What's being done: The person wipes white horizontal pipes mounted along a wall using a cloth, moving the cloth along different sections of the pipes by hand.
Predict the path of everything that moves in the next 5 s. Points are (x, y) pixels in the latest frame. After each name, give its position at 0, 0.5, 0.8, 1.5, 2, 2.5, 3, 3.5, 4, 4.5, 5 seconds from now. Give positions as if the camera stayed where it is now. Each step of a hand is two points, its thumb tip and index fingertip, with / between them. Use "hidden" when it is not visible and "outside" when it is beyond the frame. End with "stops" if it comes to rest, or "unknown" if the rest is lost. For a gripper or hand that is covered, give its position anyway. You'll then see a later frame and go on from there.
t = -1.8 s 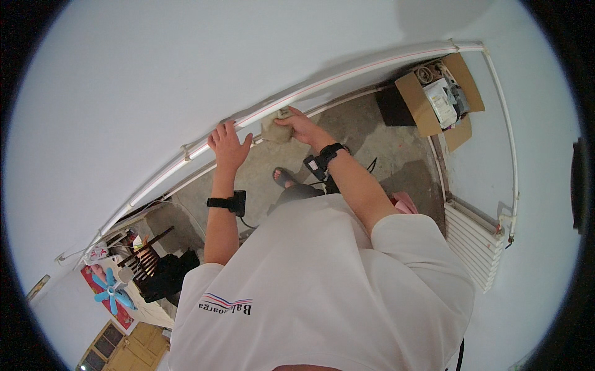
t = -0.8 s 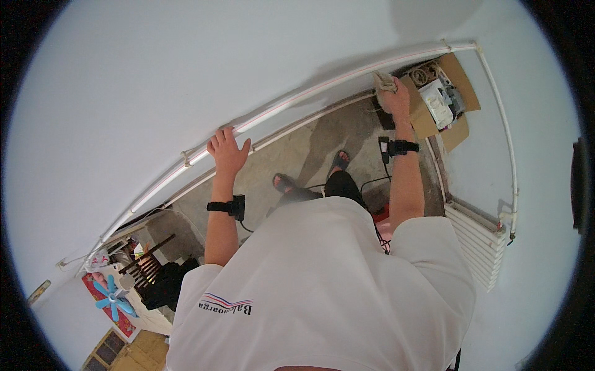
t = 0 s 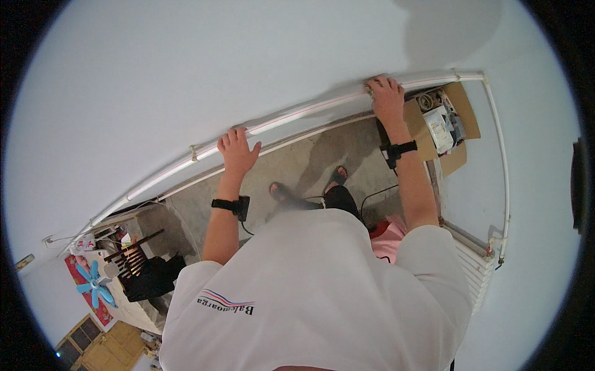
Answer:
beige cleaning cloth: (370, 87) (336, 93) (317, 104) (320, 95) (322, 89) (361, 87) (311, 107) (240, 138) (211, 151) (267, 129) (313, 115)
left hand: (258, 144)/(243, 128) (260, 145)/(246, 129) (263, 141)/(249, 123) (267, 140)/(254, 123) (262, 141)/(248, 122) (235, 147)/(233, 138) (199, 166)/(193, 152) (210, 167)/(198, 148) (211, 166)/(198, 147) (204, 167)/(191, 151) (201, 167)/(186, 155)
right hand: (381, 96)/(373, 82) (347, 102)/(338, 92) (330, 105)/(321, 96) (281, 123)/(273, 115) (327, 106)/(317, 97) (363, 100)/(361, 83) (312, 116)/(313, 99) (243, 146)/(241, 130) (214, 159)/(212, 144) (268, 136)/(273, 119) (312, 120)/(316, 105)

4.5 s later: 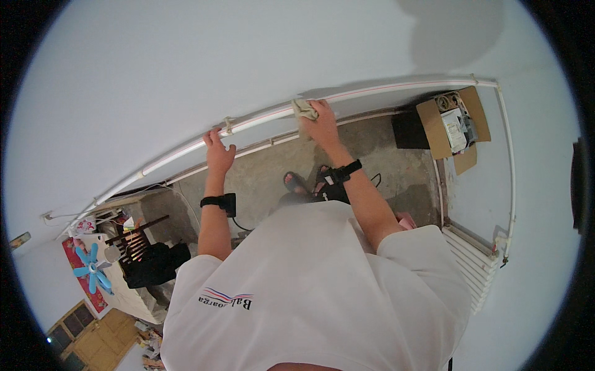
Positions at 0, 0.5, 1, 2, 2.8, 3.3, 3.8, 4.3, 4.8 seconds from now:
beige cleaning cloth: (304, 111) (349, 103) (315, 111) (254, 130) (352, 108) (356, 107) (314, 119) (261, 133) (259, 135)
right hand: (305, 118)/(311, 103) (348, 108)/(353, 94) (314, 118)/(316, 103) (255, 138)/(261, 124) (348, 113)/(361, 102) (351, 109)/(363, 102) (309, 121)/(319, 113) (262, 141)/(265, 127) (260, 139)/(263, 128)

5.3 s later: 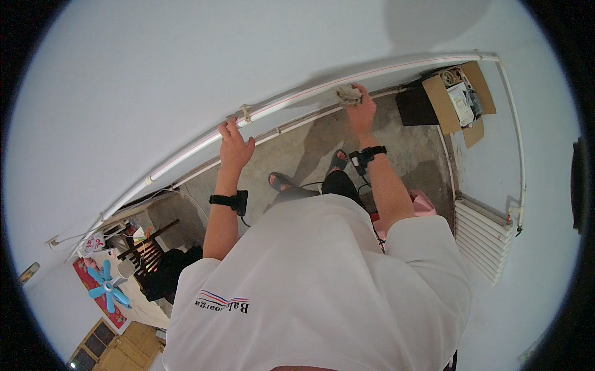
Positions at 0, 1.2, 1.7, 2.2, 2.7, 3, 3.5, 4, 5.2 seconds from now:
beige cleaning cloth: (349, 96) (336, 80) (268, 105) (276, 104) (366, 80) (360, 101) (343, 96) (308, 108) (322, 111)
right hand: (344, 99)/(352, 87) (346, 87)/(340, 72) (280, 111)/(274, 100) (290, 111)/(279, 98) (358, 88)/(363, 74) (363, 98)/(365, 95) (351, 88)/(345, 83) (311, 99)/(305, 95) (327, 106)/(320, 104)

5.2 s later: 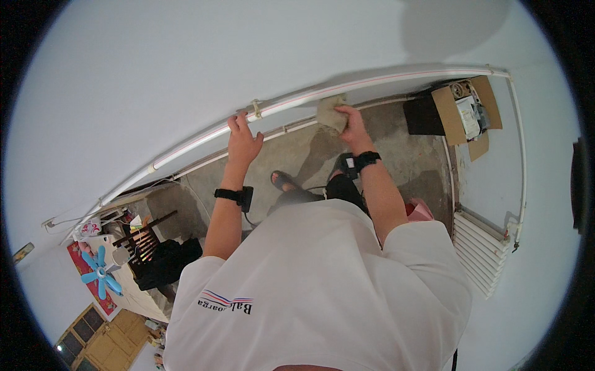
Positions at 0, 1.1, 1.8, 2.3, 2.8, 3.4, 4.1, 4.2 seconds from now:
beige cleaning cloth: (331, 112) (312, 104) (290, 133) (259, 114) (265, 128) (264, 118) (226, 136) (220, 138)
left hand: (259, 134)/(244, 112) (221, 155)/(205, 137) (210, 166)/(199, 151) (206, 170)/(198, 157) (208, 168)/(204, 160) (178, 168)/(177, 162) (172, 172)/(163, 155) (173, 172)/(163, 155)
right hand: (337, 108)/(330, 105) (309, 109)/(315, 97) (286, 141)/(292, 127) (261, 124)/(259, 110) (266, 139)/(266, 126) (262, 128)/(263, 114) (227, 139)/(226, 130) (223, 140)/(222, 131)

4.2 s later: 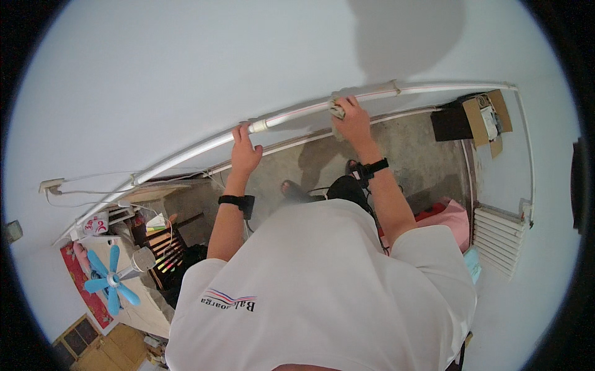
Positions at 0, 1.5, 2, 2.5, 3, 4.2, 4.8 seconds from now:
beige cleaning cloth: (337, 110) (350, 107) (385, 104) (365, 111) (285, 128) (370, 109) (384, 106)
left hand: (255, 146)/(246, 123) (248, 144)/(234, 127) (242, 145)/(226, 132) (249, 146)/(233, 129) (257, 147)/(246, 123) (254, 147)/(240, 127) (254, 144)/(237, 127)
right hand: (338, 114)/(341, 104) (344, 112)/(347, 100) (380, 111)/(386, 100) (361, 117)/(366, 106) (291, 138)/(289, 123) (367, 115)/(378, 107) (381, 109)/(392, 106)

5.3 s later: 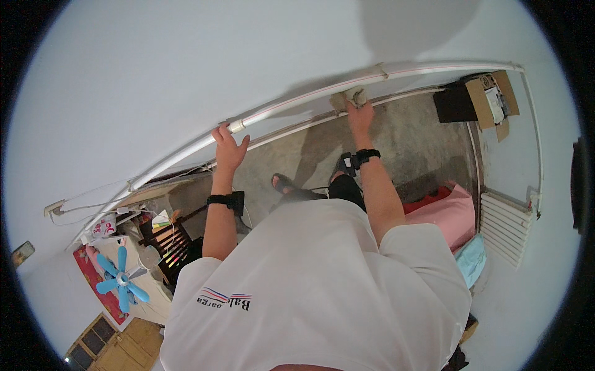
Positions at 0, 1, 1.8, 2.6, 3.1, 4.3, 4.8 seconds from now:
beige cleaning cloth: (349, 99) (259, 132) (354, 99) (380, 78) (376, 75) (275, 104) (253, 117)
right hand: (349, 98)/(356, 95) (259, 139)/(262, 126) (352, 101)/(363, 90) (378, 74)/(389, 63) (373, 72)/(382, 66) (278, 112)/(281, 101) (256, 125)/(254, 109)

